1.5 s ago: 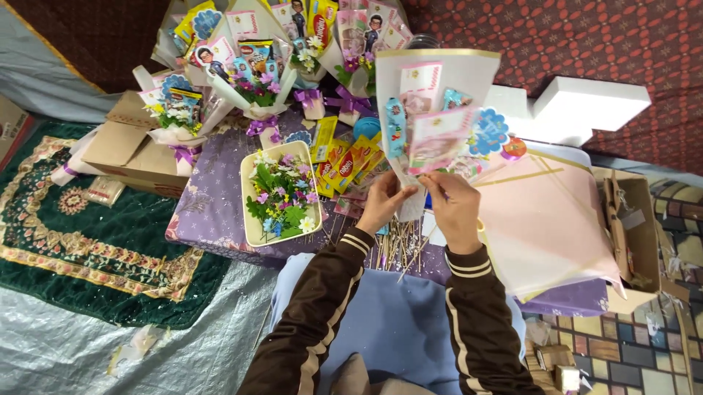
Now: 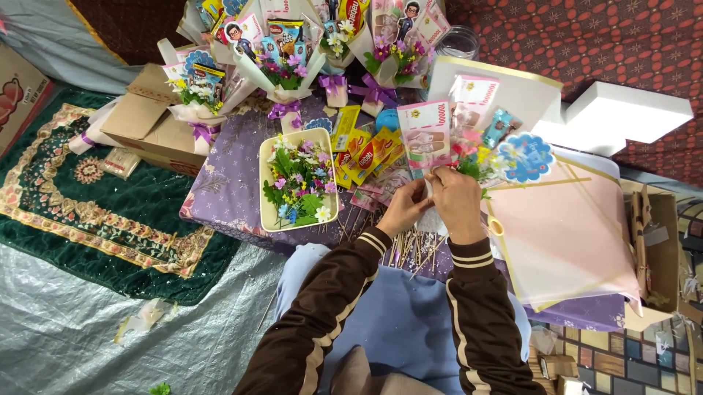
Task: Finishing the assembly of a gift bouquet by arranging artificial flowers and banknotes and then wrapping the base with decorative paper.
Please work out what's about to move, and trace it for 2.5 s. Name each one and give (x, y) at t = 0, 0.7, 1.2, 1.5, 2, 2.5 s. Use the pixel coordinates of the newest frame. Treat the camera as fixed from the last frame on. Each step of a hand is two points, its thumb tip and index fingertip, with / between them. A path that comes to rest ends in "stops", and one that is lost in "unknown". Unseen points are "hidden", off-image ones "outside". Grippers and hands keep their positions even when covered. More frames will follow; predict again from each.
pink banknote on a stick: (425, 134) (420, 131) (447, 119) (465, 119) (436, 125) (410, 131)
right hand: (426, 174)/(433, 181) (426, 170)/(429, 173) (443, 161)/(439, 163) (461, 160)/(453, 164) (443, 166)/(440, 167) (427, 170)/(428, 170)

